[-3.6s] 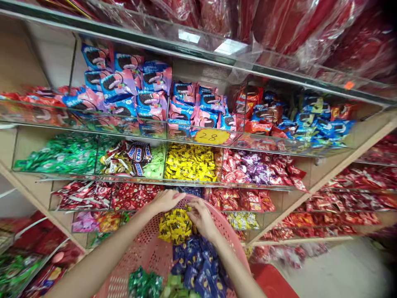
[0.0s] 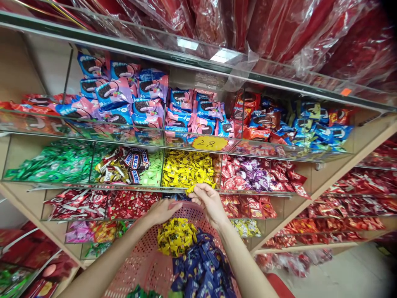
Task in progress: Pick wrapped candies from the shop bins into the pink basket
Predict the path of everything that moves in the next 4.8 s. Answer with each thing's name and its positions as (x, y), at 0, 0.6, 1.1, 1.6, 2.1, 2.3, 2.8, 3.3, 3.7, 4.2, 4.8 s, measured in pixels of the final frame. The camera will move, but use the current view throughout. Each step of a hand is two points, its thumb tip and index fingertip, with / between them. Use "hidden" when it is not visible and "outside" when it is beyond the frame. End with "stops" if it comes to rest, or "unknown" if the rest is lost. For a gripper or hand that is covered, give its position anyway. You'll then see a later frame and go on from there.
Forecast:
yellow wrapped candy: (191, 190) (192, 189) (186, 203) (193, 219) (190, 222) (189, 222) hidden hidden hidden hidden hidden
right hand: (195, 188)/(196, 186) (193, 198)/(189, 195) (188, 202)/(192, 197) (194, 223)/(188, 218) unknown

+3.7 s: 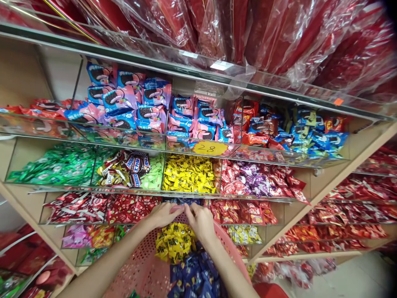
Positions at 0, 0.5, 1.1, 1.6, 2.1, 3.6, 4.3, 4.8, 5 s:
yellow wrapped candy: hidden hidden (181, 180) (193, 182) (198, 184) (187, 233) (186, 237) hidden hidden
right hand: (187, 204)/(189, 214) (178, 182)/(173, 180) (181, 179)/(180, 181) (193, 174)/(194, 174) (197, 187)/(193, 187) (187, 239)/(186, 234) (185, 240)/(185, 237) (188, 212)/(189, 214) (191, 194)/(190, 197)

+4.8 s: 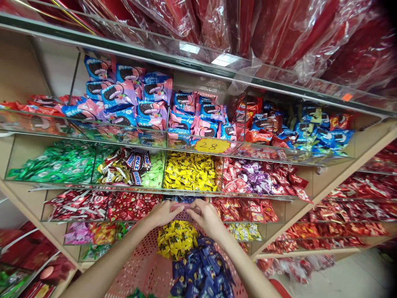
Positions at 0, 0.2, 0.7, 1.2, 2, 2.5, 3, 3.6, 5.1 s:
pink plastic basket: (177, 266) (178, 265) (177, 265) (177, 266) (176, 269) (176, 270) (173, 271) (173, 272) (171, 275)
yellow wrapped candy: hidden hidden hidden (185, 179) (188, 199) (185, 211) (185, 218) (184, 220) (184, 213)
left hand: (184, 207)/(179, 209) (183, 207)/(178, 208) (183, 206)/(178, 210) (183, 206)/(178, 210) (183, 207)/(179, 208) (180, 208)/(179, 207) (180, 216)/(183, 214) (181, 217)/(179, 219) (182, 211)/(179, 213)
right hand: (189, 210)/(190, 212) (192, 192)/(191, 195) (185, 179)/(185, 175) (182, 180)/(186, 178) (191, 205)/(192, 195) (188, 217)/(190, 206) (187, 219)/(187, 213) (184, 221)/(186, 215) (190, 210)/(191, 213)

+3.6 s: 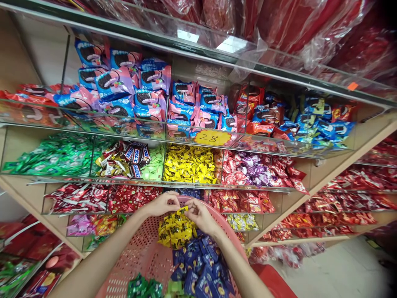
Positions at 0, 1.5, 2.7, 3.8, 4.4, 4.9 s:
pink plastic basket: (174, 260) (172, 262) (174, 257) (175, 250) (177, 250) (178, 250)
yellow wrapped candy: hidden hidden hidden hidden (184, 159) (199, 177)
left hand: (181, 208)/(179, 211) (181, 203)/(179, 205) (182, 199)/(179, 204) (181, 201)/(171, 209) stops
right hand: (184, 212)/(186, 206) (190, 202)/(191, 205) (189, 203)/(186, 207) (169, 166)/(166, 153) (183, 162)/(182, 156) (196, 180)/(198, 173)

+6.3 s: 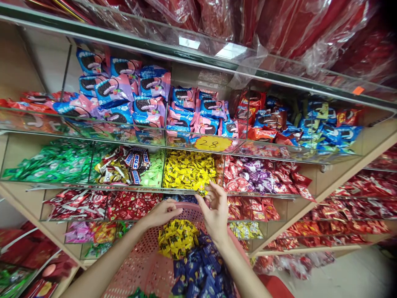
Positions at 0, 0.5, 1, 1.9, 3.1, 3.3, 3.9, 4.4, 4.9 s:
yellow wrapped candy: (203, 192) (206, 189) (204, 192) (187, 200) hidden hidden hidden hidden hidden
yellow wrapped candy: hidden hidden hidden hidden hidden hidden hidden (192, 171) (193, 197)
right hand: (199, 198)/(210, 184) (212, 185)/(207, 190) (208, 186)/(203, 193) (188, 207)/(193, 192) (182, 208)/(181, 209) (186, 184)/(184, 183) (182, 171)/(178, 174) (189, 171)/(188, 172) (197, 200)/(198, 200)

